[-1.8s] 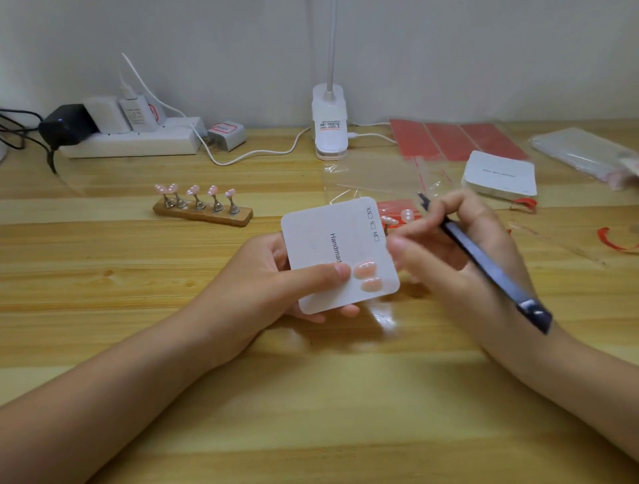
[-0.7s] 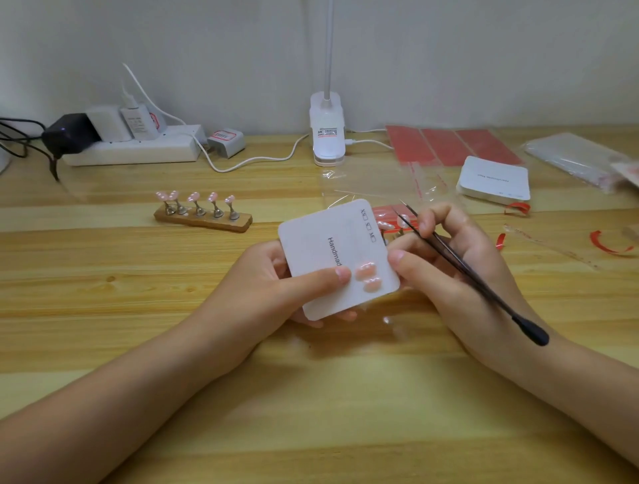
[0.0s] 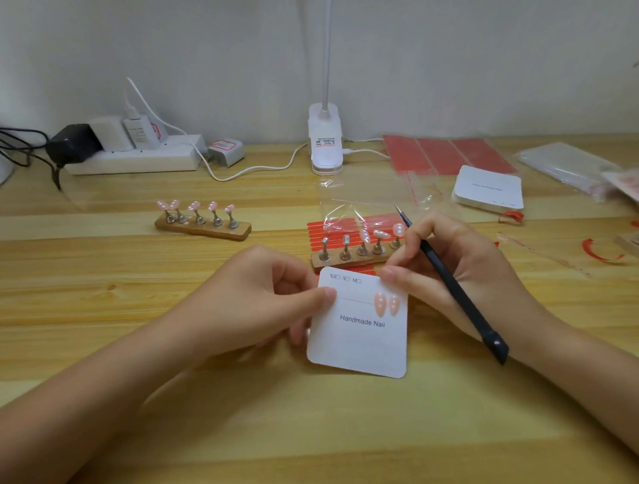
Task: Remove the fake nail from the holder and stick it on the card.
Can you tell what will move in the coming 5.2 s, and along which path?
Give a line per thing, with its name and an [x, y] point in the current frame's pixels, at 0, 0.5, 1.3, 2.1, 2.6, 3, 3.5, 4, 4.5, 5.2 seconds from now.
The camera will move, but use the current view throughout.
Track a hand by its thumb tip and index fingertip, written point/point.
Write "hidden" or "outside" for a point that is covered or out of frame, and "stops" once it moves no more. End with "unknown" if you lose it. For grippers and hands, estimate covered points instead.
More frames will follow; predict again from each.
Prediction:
black tweezers: [451, 284] [438, 276] [493, 217] [433, 184] [432, 182] hidden hidden hidden [473, 251] [510, 233]
pink fake nail with pearls: [364, 236] [364, 236] [364, 236] [364, 236] [364, 236] [364, 236] [364, 236] [372, 225] [380, 214] [401, 190]
left hand: [338, 290]/[327, 319] [339, 307]/[299, 324] [375, 250]/[361, 229] stops
right hand: [385, 277]/[401, 260] [381, 253]/[402, 250] [442, 198]/[438, 207] [396, 203]/[411, 196] [399, 197]/[414, 183] unknown

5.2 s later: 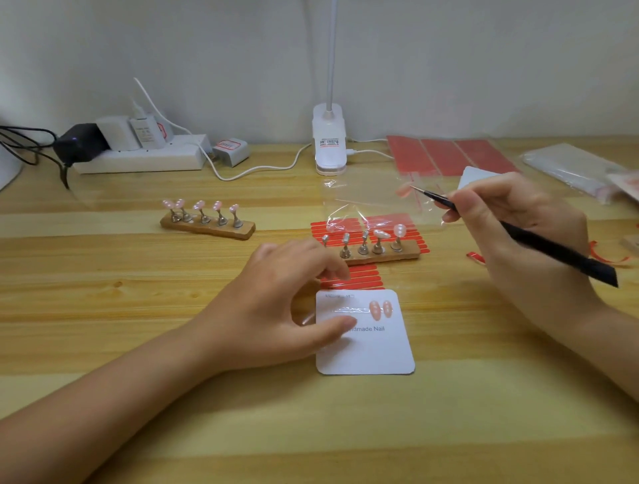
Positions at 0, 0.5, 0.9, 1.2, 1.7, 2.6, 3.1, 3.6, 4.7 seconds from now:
white Handmade Nail card: [362, 330] [361, 329] [361, 328] [360, 328] [359, 336] [350, 274] [345, 279] [343, 284] [345, 288]
black tweezers: [513, 234] [475, 362] [473, 371] [474, 375] [500, 301] [478, 301] [510, 264] [485, 279] [471, 277]
pink fake nail with pearls: [404, 191] [365, 302] [361, 307] [362, 309] [365, 317] [368, 274] [362, 281] [360, 287] [365, 292]
left hand: [357, 317]/[353, 283] [360, 328]/[360, 288] [361, 328]/[360, 286] [362, 327]/[361, 286] [360, 333]/[370, 277] [354, 281]/[357, 253] [343, 279]/[361, 250] [348, 287]/[360, 255] [345, 290]/[356, 265]
right hand: [454, 191]/[448, 198] [404, 315]/[407, 317] [407, 317]/[406, 327] [398, 326]/[404, 333] [432, 248]/[412, 279] [390, 278]/[420, 265] [498, 214]/[413, 230] [440, 273]/[437, 254] [428, 273]/[432, 260]

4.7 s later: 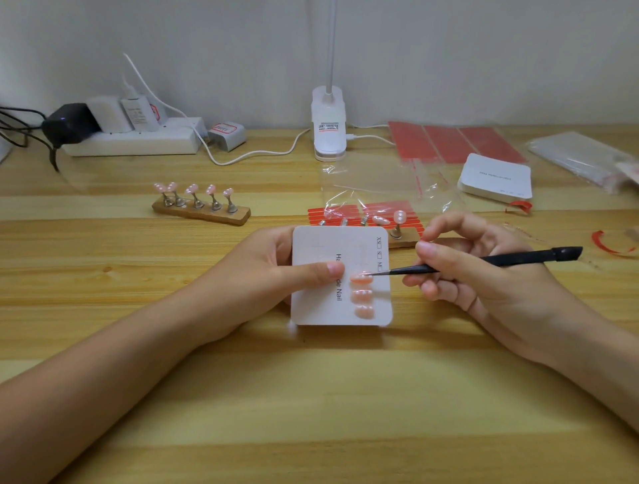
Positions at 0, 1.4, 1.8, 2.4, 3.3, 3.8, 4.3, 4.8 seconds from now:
white Handmade Nail card: [341, 275] [343, 270] [357, 280] [353, 278] [366, 303] [361, 290] [358, 306] [356, 309]
black tweezers: [473, 263] [533, 262] [507, 269] [475, 279] [487, 278] [482, 279] [450, 284] [529, 263]
pink fake nail with pearls: [361, 278] [362, 274] [377, 287] [373, 283] [380, 282] [366, 270] [359, 285] [359, 289]
left hand: [341, 276]/[353, 252] [353, 272]/[352, 246] [359, 278]/[369, 252] [355, 279]/[363, 250] [361, 248]/[366, 281] [347, 265]/[336, 302] [354, 325]/[354, 273] [355, 315]/[356, 267]
right hand: [428, 259]/[432, 245] [443, 199]/[445, 237] unknown

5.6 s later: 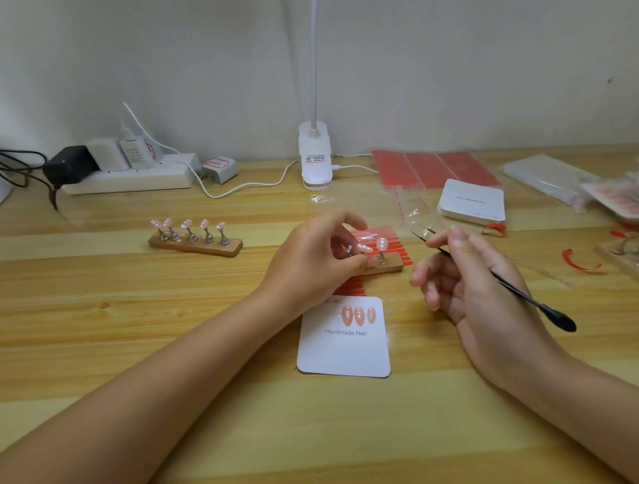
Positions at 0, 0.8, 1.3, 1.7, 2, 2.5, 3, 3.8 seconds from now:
black tweezers: [493, 276] [494, 276] [495, 248] [467, 246] [462, 248] [460, 249] stops
right hand: [445, 228]/[428, 247] [443, 228]/[426, 246] [473, 194]/[401, 230] [429, 207]/[424, 230] [425, 210]/[420, 232] [422, 213]/[417, 231] [418, 214]/[414, 234] [420, 207]/[422, 228]

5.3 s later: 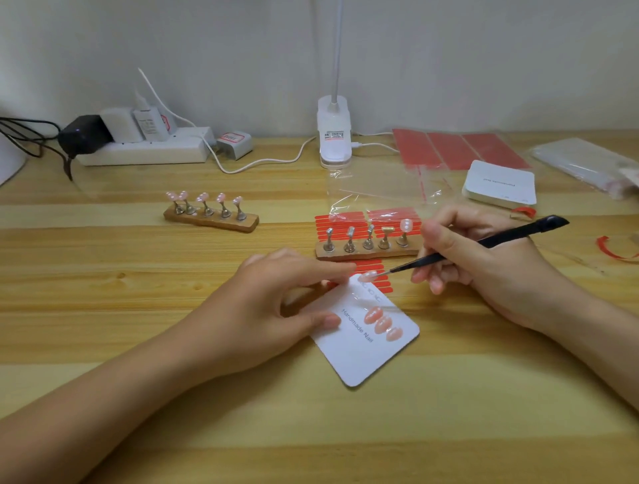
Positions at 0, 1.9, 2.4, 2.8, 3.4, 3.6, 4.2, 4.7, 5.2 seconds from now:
white Handmade Nail card: [359, 329] [344, 322] [333, 311] [339, 274] [326, 266] stops
black tweezers: [472, 247] [421, 296] [438, 274] [459, 251] [471, 244] [464, 246] [461, 251] [457, 248] [453, 252]
pink fake nail with pearls: [372, 315] [359, 323] [350, 319] [357, 286] [345, 271] [346, 272] [349, 272] [348, 277] [347, 278]
pink fake nail with pearls: [367, 276] [357, 307] [355, 302] [362, 271] [345, 253] [345, 254] [347, 254] [350, 257] [346, 264]
left hand: [344, 317]/[367, 263] [323, 297]/[351, 256] [325, 266]/[344, 215] [340, 266]/[356, 259] [322, 261]/[341, 242] [322, 262]/[342, 247] stops
right hand: [429, 230]/[431, 250] [365, 294]/[377, 283] [371, 281]/[393, 263] [389, 237]/[408, 225] [451, 211]/[411, 240] [447, 216]/[416, 244] [438, 218]/[414, 239] [431, 216]/[419, 240] [425, 220]/[414, 243]

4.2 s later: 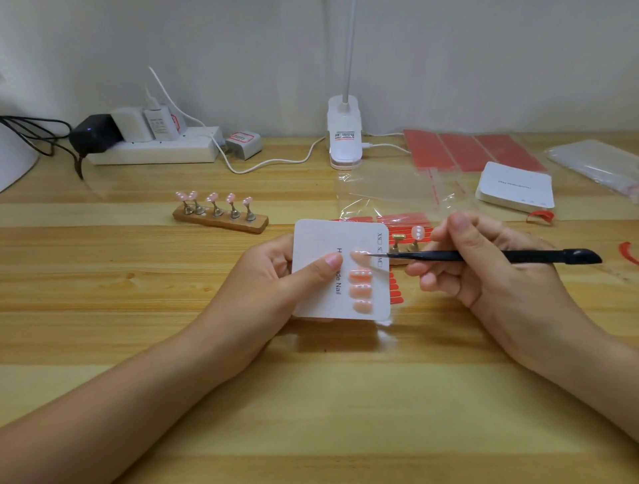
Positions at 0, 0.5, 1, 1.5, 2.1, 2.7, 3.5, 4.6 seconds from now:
black tweezers: [482, 256] [477, 253] [473, 257] [477, 259] [531, 235] [468, 268] [534, 235] [486, 254]
pink fake nail with pearls: [361, 257] [364, 260] [360, 268] [358, 265] [356, 261] [371, 270] [363, 264] [361, 263]
left hand: [339, 264]/[355, 247] [339, 269]/[355, 249] [337, 269]/[355, 250] [336, 267]/[353, 248] [335, 265]/[352, 251] [370, 274]/[369, 244] [350, 262]/[362, 259] [344, 261]/[358, 263]
right hand: [458, 222]/[432, 243] [449, 219]/[437, 244] [442, 223]/[431, 247] [445, 229]/[429, 252] [548, 170]/[470, 212] [389, 270]/[420, 250] [537, 168]/[428, 193] [464, 219]/[431, 252]

